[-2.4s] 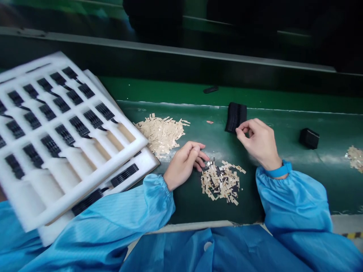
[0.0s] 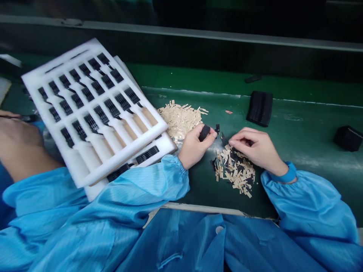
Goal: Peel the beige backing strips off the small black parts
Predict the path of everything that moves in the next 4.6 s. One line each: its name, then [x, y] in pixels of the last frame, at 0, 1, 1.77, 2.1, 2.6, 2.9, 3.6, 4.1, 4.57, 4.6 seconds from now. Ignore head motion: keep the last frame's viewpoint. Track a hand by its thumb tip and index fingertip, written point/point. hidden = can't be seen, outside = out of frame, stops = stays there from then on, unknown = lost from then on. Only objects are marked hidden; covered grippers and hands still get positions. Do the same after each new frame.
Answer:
flat black plastic cover: [204, 133] hidden [225, 130] [222, 130] [219, 129] [217, 130] [205, 121] [215, 137] [218, 138] [218, 139]
small black part with beige backing: hidden [240, 128] [247, 120] [251, 121] [233, 132] [230, 131] [232, 131] [229, 138] stops
left hand: [216, 134]/[213, 136] [237, 171]/[237, 158] [234, 137]/[231, 135] unknown
right hand: [231, 142]/[227, 144] [243, 126]/[239, 132] [248, 120]/[246, 125] [251, 121]/[248, 126] [234, 133]/[234, 134] [232, 134]/[230, 135] [236, 133]/[235, 136] [234, 137]/[235, 139] [233, 140]/[232, 142] [234, 140]/[232, 142]

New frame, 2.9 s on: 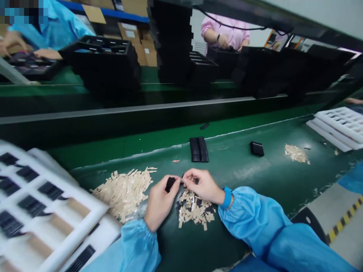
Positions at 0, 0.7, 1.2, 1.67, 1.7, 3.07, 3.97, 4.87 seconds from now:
flat black plastic cover: [170, 184] [156, 180] [169, 192] [174, 192] [173, 192] [147, 177] [173, 182] [178, 184]
small black part with beige backing: [182, 180] [183, 179] [183, 187] [183, 186] [183, 186] [154, 168] [185, 179] [182, 183]
left hand: [179, 180]/[178, 180] [159, 181]/[161, 180] [179, 190]/[179, 189] [181, 191]/[182, 188] [181, 191]/[182, 188] [156, 171]/[158, 173] [178, 186]/[179, 178] [181, 188]/[186, 181]
right hand: [184, 182]/[183, 183] [186, 180]/[188, 182] [186, 184]/[187, 186] [187, 187]/[186, 190] [187, 187]/[186, 190] [190, 170]/[191, 174] [184, 183]/[189, 181] [184, 185]/[184, 187]

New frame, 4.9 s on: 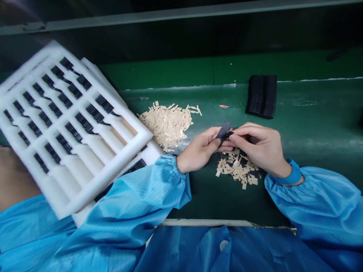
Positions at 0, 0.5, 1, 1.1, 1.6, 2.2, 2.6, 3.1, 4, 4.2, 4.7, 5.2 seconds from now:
flat black plastic cover: [223, 133] [224, 133] [224, 133] [224, 133] [223, 131] [221, 130] [225, 136] [228, 139] [226, 141] [228, 134] [230, 136] [229, 145]
left hand: [227, 139]/[235, 132] [227, 140]/[234, 131] [227, 140]/[234, 130] [228, 140]/[234, 130] [230, 139]/[231, 132] [225, 131]/[225, 135] [225, 143]/[228, 135] [230, 146]/[230, 141] [226, 145]/[229, 139] [229, 141]/[229, 139] [232, 144]/[232, 142] [233, 145]/[232, 151]
right hand: [231, 136]/[230, 138] [231, 137]/[230, 138] [230, 137]/[229, 138] [230, 137]/[229, 138] [231, 143]/[226, 139] [240, 135]/[234, 127] [233, 140]/[231, 138] [235, 140]/[238, 141] [235, 138]/[239, 139] [242, 132]/[246, 121] [234, 134]/[240, 137] [238, 141]/[238, 140]

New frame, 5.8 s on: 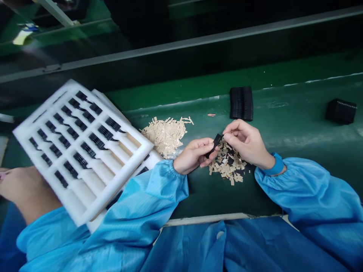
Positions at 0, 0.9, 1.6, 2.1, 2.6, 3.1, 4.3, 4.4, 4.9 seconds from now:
flat black plastic cover: [214, 145] [216, 145] [215, 141] [219, 148] [216, 139] [213, 144] [197, 75] stops
flat black plastic cover: hidden hidden hidden hidden hidden hidden [204, 134] [204, 134] [211, 141]
left hand: [217, 145]/[216, 151] [219, 143]/[217, 151] [217, 141]/[216, 149] [219, 147]/[217, 154] [214, 140]/[216, 146] [211, 136]/[216, 147] [206, 130]/[205, 134] [203, 127]/[202, 131] [221, 146]/[217, 142]
right hand: [225, 135]/[226, 135] [225, 133]/[227, 135] [225, 129]/[226, 123] [223, 136]/[218, 146] [219, 142]/[216, 132] [220, 131]/[225, 132] [222, 142]/[223, 140] [224, 144]/[223, 141] [226, 146]/[231, 143]

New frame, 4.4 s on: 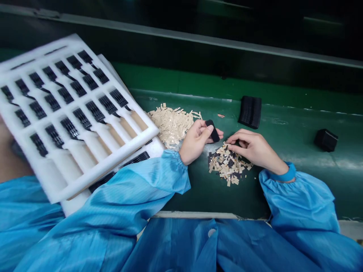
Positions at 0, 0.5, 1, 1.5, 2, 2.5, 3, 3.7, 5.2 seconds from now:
flat black plastic cover: [213, 131] [216, 140] [213, 140] [213, 136] [209, 136] [215, 141] [209, 136] [201, 128] [212, 141]
small black part with beige backing: hidden [230, 143] [228, 142] [223, 136] [225, 134] [223, 138] [222, 136] [226, 136] [221, 142]
left hand: [214, 125]/[211, 129] [226, 147]/[221, 142] [219, 140]/[217, 143] [218, 140]/[217, 136] [219, 138]/[215, 140] [218, 143]/[221, 140] [217, 137]/[217, 136] [206, 130]/[203, 135] [224, 145]/[220, 144]
right hand: [228, 146]/[227, 143] [231, 147]/[235, 146] [232, 142]/[231, 147] [226, 140]/[228, 141] [227, 139]/[228, 141] [224, 143]/[223, 144] [227, 142]/[226, 143] [229, 140]/[229, 142] [225, 146]/[221, 145]

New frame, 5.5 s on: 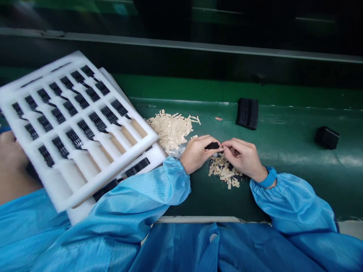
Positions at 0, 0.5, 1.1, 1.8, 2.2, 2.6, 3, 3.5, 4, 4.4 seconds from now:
flat black plastic cover: [212, 146] [211, 143] [197, 132] [219, 150] [214, 139] [221, 144] stops
small black part with beige backing: [221, 146] [224, 144] [209, 128] [224, 143] [229, 138] [228, 142] stops
left hand: [224, 149]/[220, 148] [222, 145]/[220, 145] [211, 130]/[208, 133] [221, 151]/[220, 147] [215, 141]/[220, 136] [221, 150]/[226, 143] [222, 150]/[225, 142] stops
right hand: [225, 149]/[221, 150] [229, 143]/[226, 146] [223, 135]/[226, 140] [224, 146]/[227, 151] [227, 142]/[231, 142] [226, 146]/[231, 147] stops

